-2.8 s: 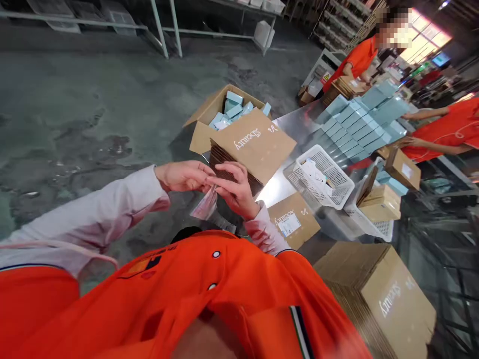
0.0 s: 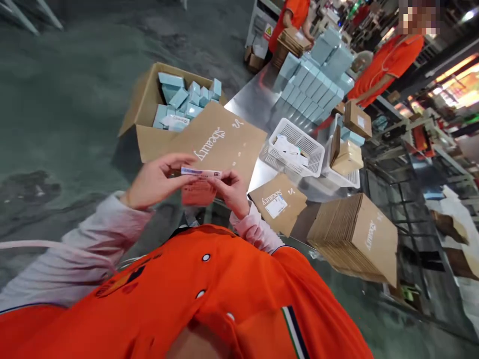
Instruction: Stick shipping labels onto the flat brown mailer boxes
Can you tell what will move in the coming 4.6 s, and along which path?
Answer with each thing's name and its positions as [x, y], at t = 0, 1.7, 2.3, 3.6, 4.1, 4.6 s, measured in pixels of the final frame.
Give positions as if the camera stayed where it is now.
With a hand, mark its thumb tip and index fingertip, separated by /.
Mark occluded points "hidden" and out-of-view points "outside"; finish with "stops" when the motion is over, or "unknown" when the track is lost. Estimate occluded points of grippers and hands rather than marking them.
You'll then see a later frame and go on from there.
strip of shipping labels: [199, 185] hidden [217, 191] hidden [203, 129] [209, 190]
flat brown mailer box: [219, 143] [279, 135] [274, 202] [274, 202] [274, 202] hidden
flat brown mailer box: hidden hidden [223, 146] [227, 151] [291, 180] [279, 198]
right hand: [209, 177]/[217, 177] [288, 190]/[287, 186] [218, 189]/[221, 182] [233, 173]/[240, 170] [301, 201]/[310, 200] [214, 187]/[218, 179]

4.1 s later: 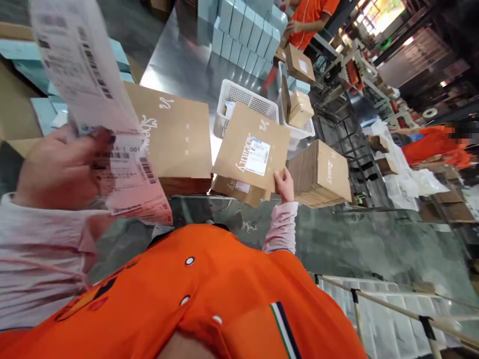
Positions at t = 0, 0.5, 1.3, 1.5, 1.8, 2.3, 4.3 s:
strip of shipping labels: [109, 120] [163, 193] [153, 209] [89, 166] [110, 157] [148, 141] [139, 116]
flat brown mailer box: [252, 150] [246, 172] [246, 172] [246, 172] [246, 172] hidden hidden
flat brown mailer box: [171, 135] [171, 135] [171, 135] [171, 135] [170, 137] [251, 164] [240, 191]
flat brown mailer box: hidden hidden hidden hidden hidden [193, 138] [233, 131]
left hand: [122, 138]/[119, 132] [171, 180]/[170, 175] [155, 223]/[154, 226] [87, 168]/[94, 181] unknown
right hand: [268, 166]/[276, 162] [166, 188]/[170, 176] [150, 148]/[147, 124] [173, 211]/[165, 203] [195, 158]/[205, 149] [247, 178]/[263, 163] [266, 166]/[272, 158]

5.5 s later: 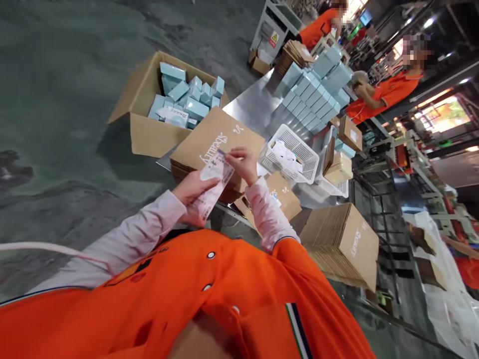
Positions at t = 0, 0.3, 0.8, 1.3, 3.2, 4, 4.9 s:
strip of shipping labels: [211, 187] [206, 190] [216, 169] [229, 141] hidden [227, 196] [205, 194]
flat brown mailer box: [219, 146] [219, 146] [232, 156] [285, 180] [279, 203] hidden hidden
flat brown mailer box: hidden hidden hidden [250, 160] [234, 155] [278, 200] [278, 200]
left hand: [222, 179]/[216, 180] [206, 204]/[201, 204] unknown
right hand: [223, 154]/[224, 155] [222, 142]/[231, 130] [236, 175]/[237, 170] [294, 205]/[305, 202] [242, 175]/[246, 171] [233, 197]/[226, 193] [218, 148]/[227, 134]

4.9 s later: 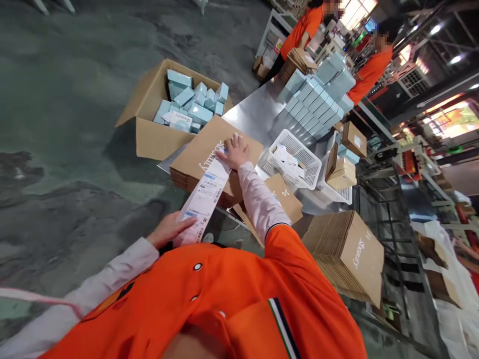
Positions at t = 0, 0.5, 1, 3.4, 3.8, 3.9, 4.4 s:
strip of shipping labels: [204, 199] [199, 171] [232, 161] [232, 207] [208, 205] [205, 204] [198, 210]
flat brown mailer box: [214, 154] [233, 163] [282, 194] hidden hidden hidden hidden
left hand: [199, 218]/[196, 215] [205, 151]/[198, 156] [234, 168]/[229, 161] [252, 186]/[243, 184] [225, 187]/[221, 173] [223, 184]/[219, 179] [213, 180]/[205, 188]
right hand: [218, 153]/[227, 140] [238, 180]/[242, 177] [284, 210]/[295, 207] [240, 206]/[257, 186] [227, 189]/[228, 192] [221, 188]/[224, 184] [209, 179]/[211, 178]

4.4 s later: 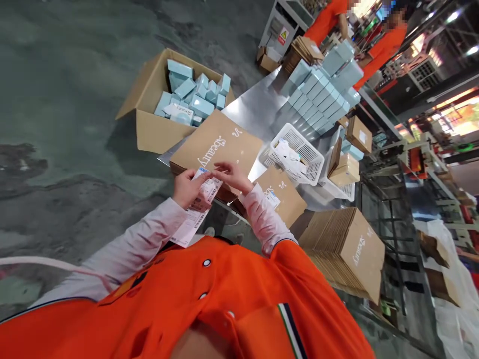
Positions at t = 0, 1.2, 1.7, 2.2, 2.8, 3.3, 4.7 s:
strip of shipping labels: [197, 203] [191, 147] [227, 147] [227, 186] [209, 199] [202, 200] hidden
flat brown mailer box: [218, 149] [218, 149] [278, 167] [279, 201] stops
flat brown mailer box: hidden hidden [214, 151] [214, 151] [214, 151] [214, 151] [280, 180]
left hand: [211, 173]/[203, 181] [190, 150]/[188, 157] [227, 137]/[226, 151] [228, 187]/[224, 185] [219, 177]/[211, 179] [217, 179]/[210, 181] unknown
right hand: [208, 172]/[210, 172] [218, 183]/[215, 177] [288, 193]/[294, 187] [230, 186]/[234, 188] [219, 182]/[224, 178] [219, 168]/[221, 170] [286, 195]/[298, 192]

